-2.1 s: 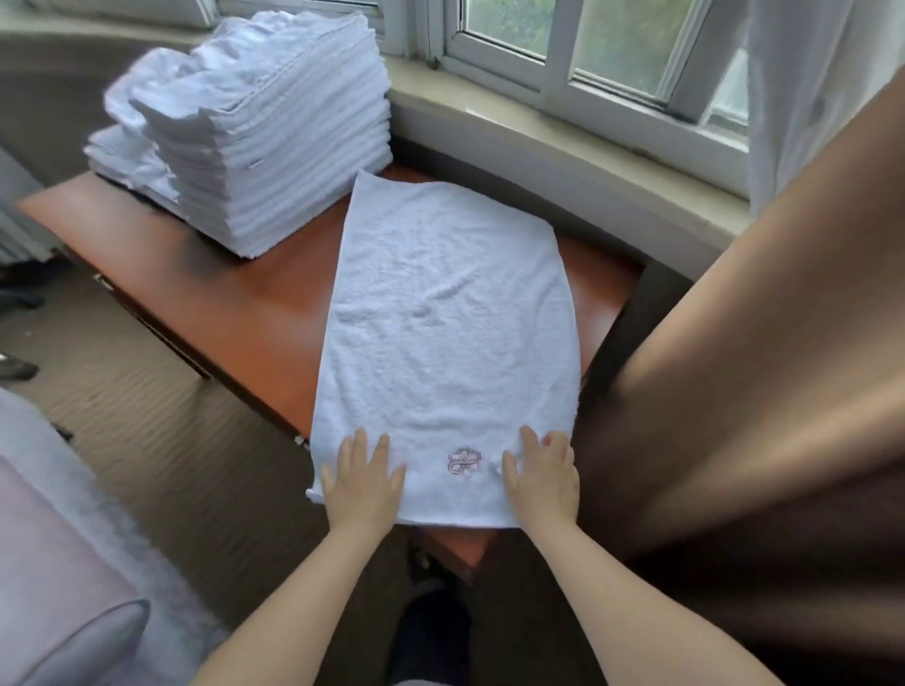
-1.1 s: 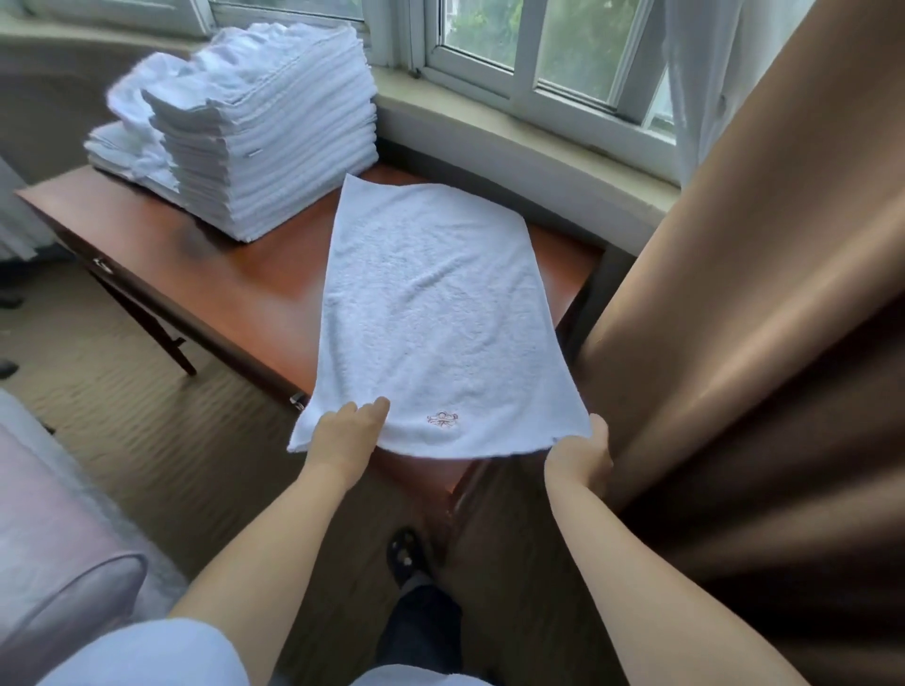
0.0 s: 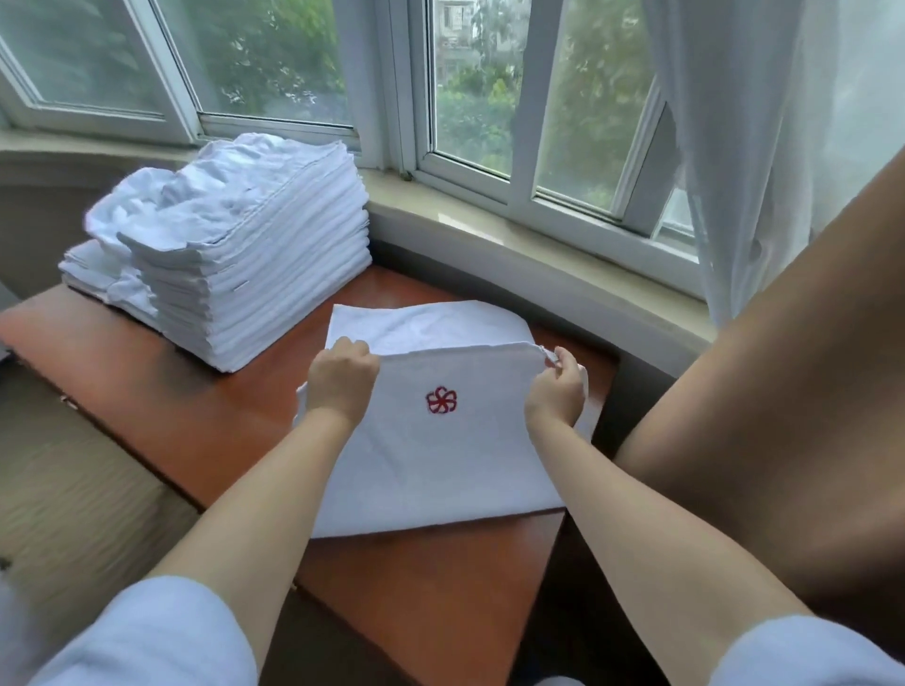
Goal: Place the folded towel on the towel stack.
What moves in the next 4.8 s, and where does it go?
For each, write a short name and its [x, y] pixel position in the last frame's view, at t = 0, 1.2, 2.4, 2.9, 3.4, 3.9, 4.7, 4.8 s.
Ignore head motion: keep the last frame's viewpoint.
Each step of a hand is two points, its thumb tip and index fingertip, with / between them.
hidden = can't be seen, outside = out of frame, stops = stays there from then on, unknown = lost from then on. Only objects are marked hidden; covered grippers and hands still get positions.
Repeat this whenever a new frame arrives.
white towel with red flower logo: [441, 424] [435, 402] [448, 486] [444, 477] [444, 473] [443, 466] stops
left hand: [329, 421]/[355, 398] [416, 378]/[404, 354] [442, 398]/[433, 388] [427, 374]/[421, 374] [427, 379]/[422, 378] [424, 381]/[421, 380] [392, 395]/[365, 398] [377, 397]/[346, 399]
right hand: [563, 369]/[562, 348] [459, 365]/[468, 342] [519, 375]/[516, 384] [521, 359]/[528, 369] [515, 367]/[519, 371] [513, 362]/[518, 368] [530, 350]/[526, 359] [530, 352]/[527, 361]

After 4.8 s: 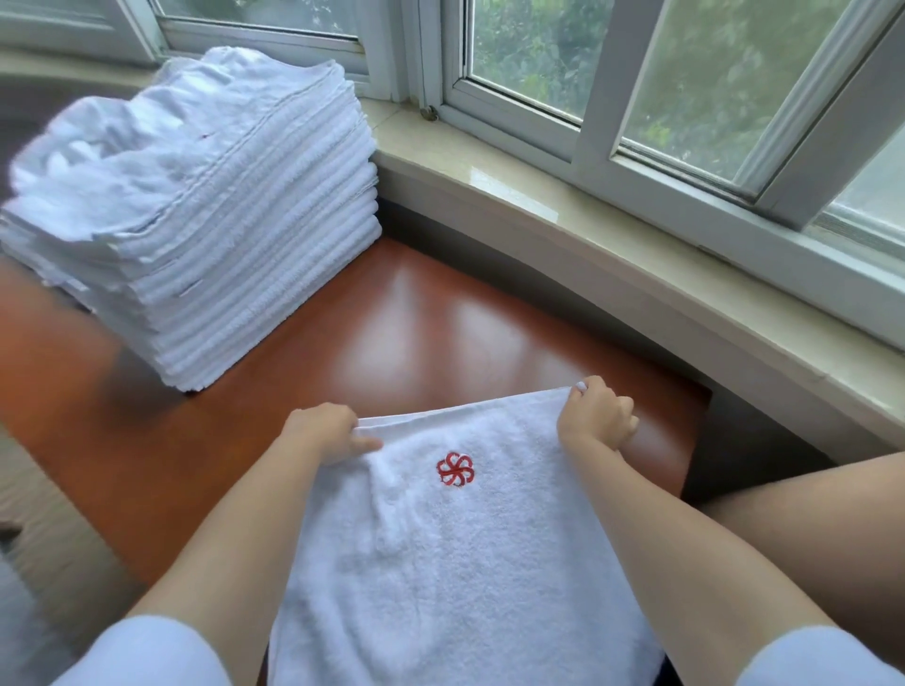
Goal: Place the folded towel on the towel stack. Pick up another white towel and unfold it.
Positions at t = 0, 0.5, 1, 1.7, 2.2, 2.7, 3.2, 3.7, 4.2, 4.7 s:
white towel with red flower logo: [461, 540] [455, 542] [455, 544] [396, 423] [434, 401] [414, 470] [446, 533] [447, 485] [438, 506] [432, 589]
left hand: [381, 438]/[341, 444] [323, 411]/[311, 430] [284, 381]/[280, 374] [59, 317]/[26, 278] [180, 256]/[187, 254] [151, 446]/[142, 440] [261, 499]/[268, 482] [339, 433]/[323, 399] [333, 501]/[290, 478] [335, 566]/[325, 553]
right hand: [591, 385]/[584, 392] [597, 384]/[591, 389] [646, 374]/[634, 380] [766, 284]/[799, 260] [727, 245]/[707, 241] [726, 405]/[718, 385] [638, 449]/[631, 435] [543, 418]/[573, 395] [569, 464]/[607, 462] [513, 516]/[526, 524]

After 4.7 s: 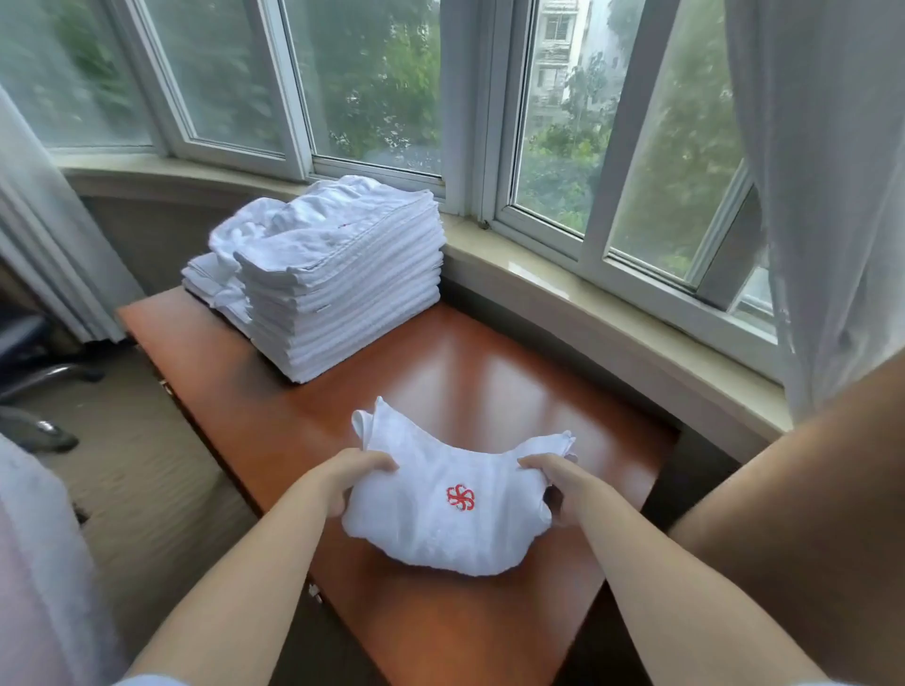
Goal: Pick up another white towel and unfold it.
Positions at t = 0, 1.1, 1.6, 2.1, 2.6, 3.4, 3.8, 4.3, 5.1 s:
white towel with red flower logo: [455, 502] [161, 281] [178, 204] [192, 164] [222, 163] [306, 144] [342, 209] [329, 221] [328, 224]
left hand: [398, 466]/[389, 468] [116, 225]/[106, 232] [153, 151]/[142, 151] [191, 124]/[164, 123] [236, 129]/[207, 119] [330, 88]/[354, 100] [367, 176]/[389, 162] [373, 195]/[386, 168] [350, 230]/[375, 228]
right hand: [514, 461]/[523, 477] [186, 221]/[186, 231] [203, 153]/[195, 157] [221, 134]/[212, 137] [247, 141]/[239, 143] [295, 129]/[314, 138] [324, 226]/[339, 231] [300, 234]/[318, 242] [303, 238]/[325, 233]

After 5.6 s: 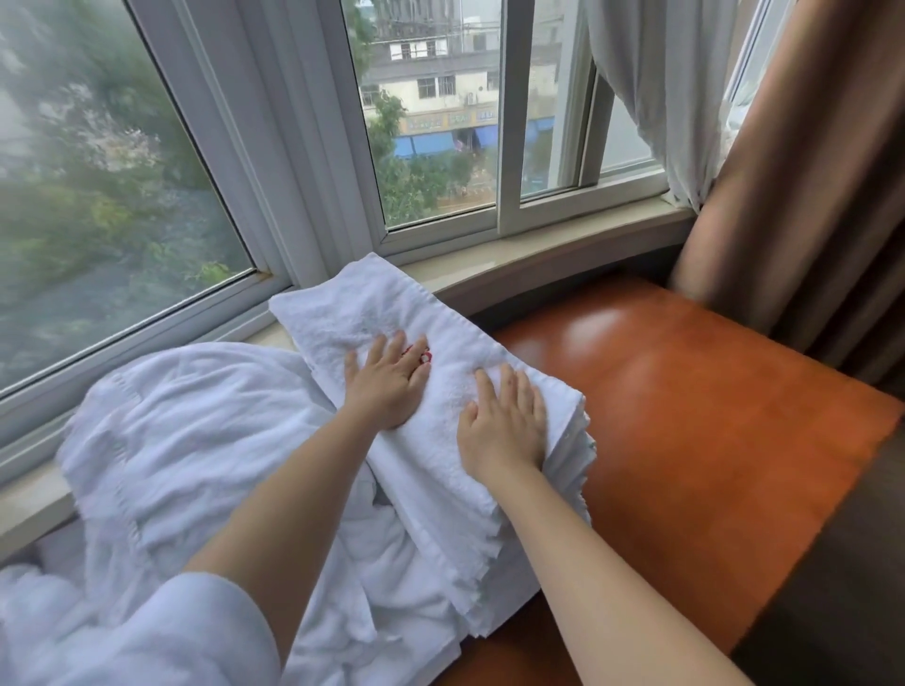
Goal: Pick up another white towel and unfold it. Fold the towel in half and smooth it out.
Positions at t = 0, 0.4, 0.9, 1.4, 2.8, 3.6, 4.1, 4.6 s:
white towel with blue flower logo: [198, 438] [198, 438] [198, 438] [203, 463] [70, 518] [173, 661] [122, 650] [219, 552]
left hand: [422, 361]/[421, 335] [298, 440]/[314, 400] [214, 542]/[183, 462] [184, 463]/[189, 474] outside outside/[91, 618] [7, 669]/[19, 643] outside/[202, 674]
right hand: [476, 399]/[485, 360] [385, 457]/[404, 407] [284, 530]/[295, 497] [297, 505]/[310, 462] [197, 556]/[216, 482] [215, 668]/[260, 623] unknown

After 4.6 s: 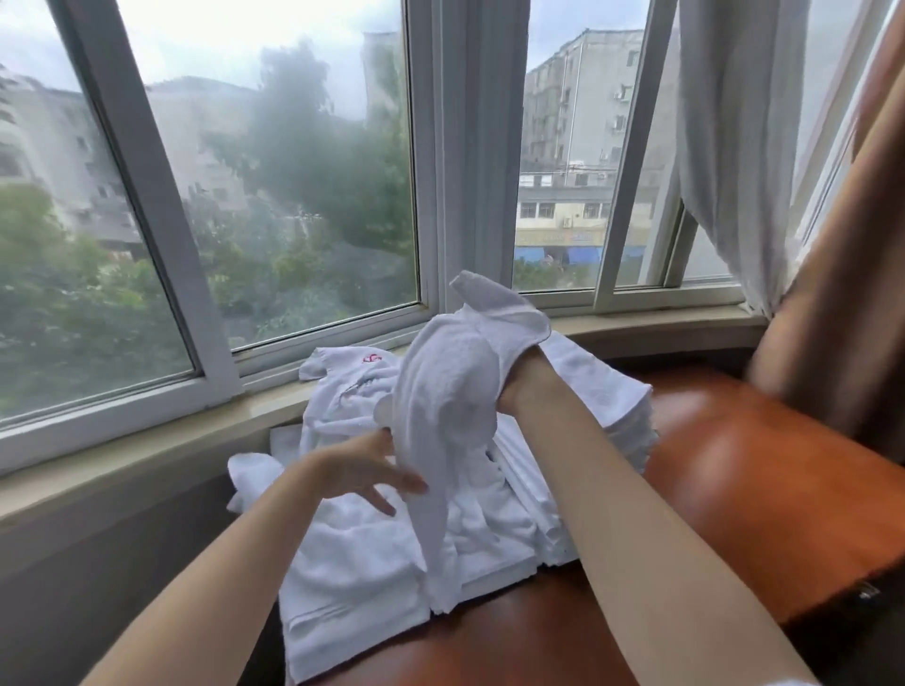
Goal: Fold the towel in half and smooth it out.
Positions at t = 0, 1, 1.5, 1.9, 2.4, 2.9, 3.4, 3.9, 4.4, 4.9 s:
white towel with blue flower logo: [455, 389] [701, 293] [829, 324] [812, 354] [827, 376] [785, 373] [667, 402] [737, 377] [837, 409] [764, 422]
left hand: [425, 494]/[431, 451] [666, 275]/[674, 270] [791, 310]/[797, 305] [780, 341]/[789, 340] [815, 366]/[811, 368] [801, 354]/[805, 366] [721, 437]/[699, 447] [770, 411]/[778, 409] outside/[891, 483] [757, 415]/[723, 422]
right hand: [479, 313]/[489, 333] [744, 272]/[714, 286] [856, 310]/[849, 315] [830, 336]/[812, 346] [834, 356]/[832, 369] [774, 320]/[763, 335] [701, 411]/[692, 415] [753, 353]/[733, 358] [842, 372]/[825, 373] [771, 404]/[766, 416]

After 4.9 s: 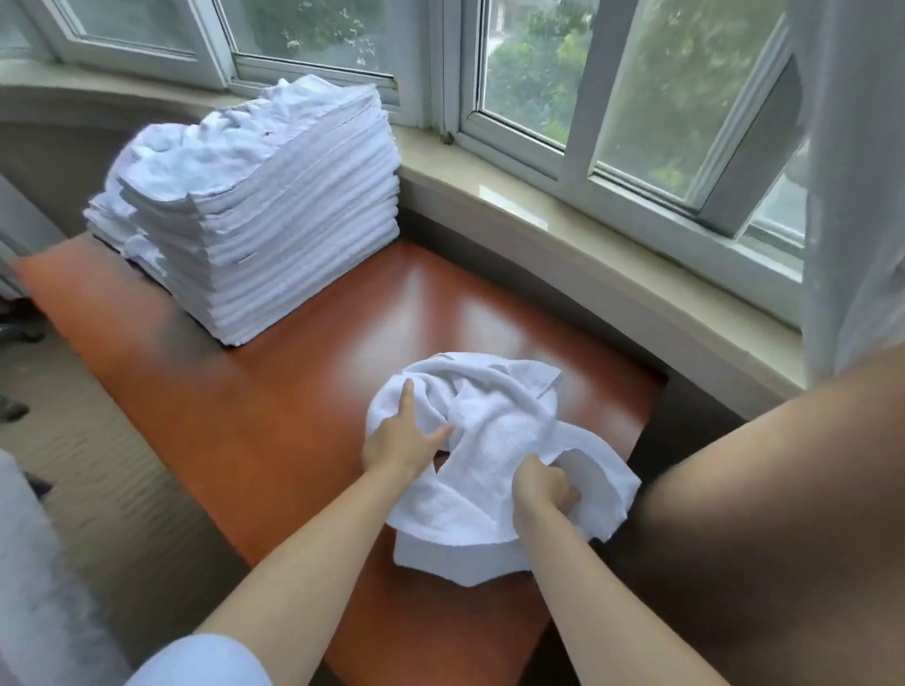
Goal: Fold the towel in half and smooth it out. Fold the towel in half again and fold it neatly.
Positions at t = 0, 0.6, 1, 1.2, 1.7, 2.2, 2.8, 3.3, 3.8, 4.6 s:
white towel with blue flower logo: [488, 453] [490, 269] [451, 397] [465, 420] [462, 591] [438, 522] [419, 444] [411, 525] [412, 130] [474, 597]
left hand: [451, 419]/[404, 378] [387, 228]/[392, 221] [324, 400]/[333, 430] [324, 523]/[319, 539] [390, 623]/[325, 578] [376, 528]/[361, 514] [360, 415]/[363, 422] [382, 499]/[383, 482] [346, 170]/[344, 147] outside
right hand: [540, 460]/[544, 474] [558, 313]/[562, 305] [563, 392]/[565, 391] [582, 486]/[584, 471] [565, 594]/[559, 593] [471, 533]/[478, 533] [490, 362]/[489, 367] [442, 490]/[450, 492] [464, 175]/[465, 129] outside

